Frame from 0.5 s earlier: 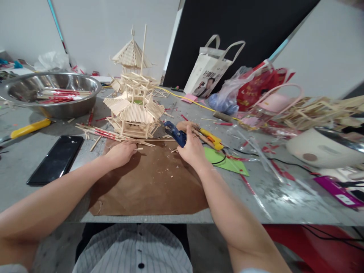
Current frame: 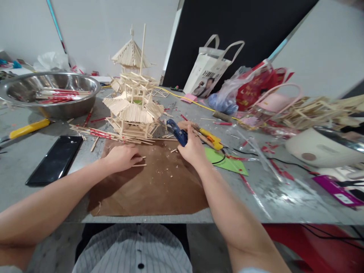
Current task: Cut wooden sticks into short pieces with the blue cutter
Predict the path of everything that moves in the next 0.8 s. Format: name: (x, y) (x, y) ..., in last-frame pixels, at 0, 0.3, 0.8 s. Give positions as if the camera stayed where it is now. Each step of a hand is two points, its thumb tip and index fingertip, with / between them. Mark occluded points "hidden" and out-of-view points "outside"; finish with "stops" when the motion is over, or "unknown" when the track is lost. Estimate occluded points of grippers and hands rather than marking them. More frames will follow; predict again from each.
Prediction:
blue cutter: (178, 133) (192, 126) (198, 124)
short wooden stick: (137, 165) (132, 171) (136, 162)
left hand: (141, 158)/(137, 158) (136, 152)/(133, 153) (136, 152)/(132, 154)
right hand: (181, 145)/(189, 126) (188, 138)/(189, 128) (190, 136)/(189, 132)

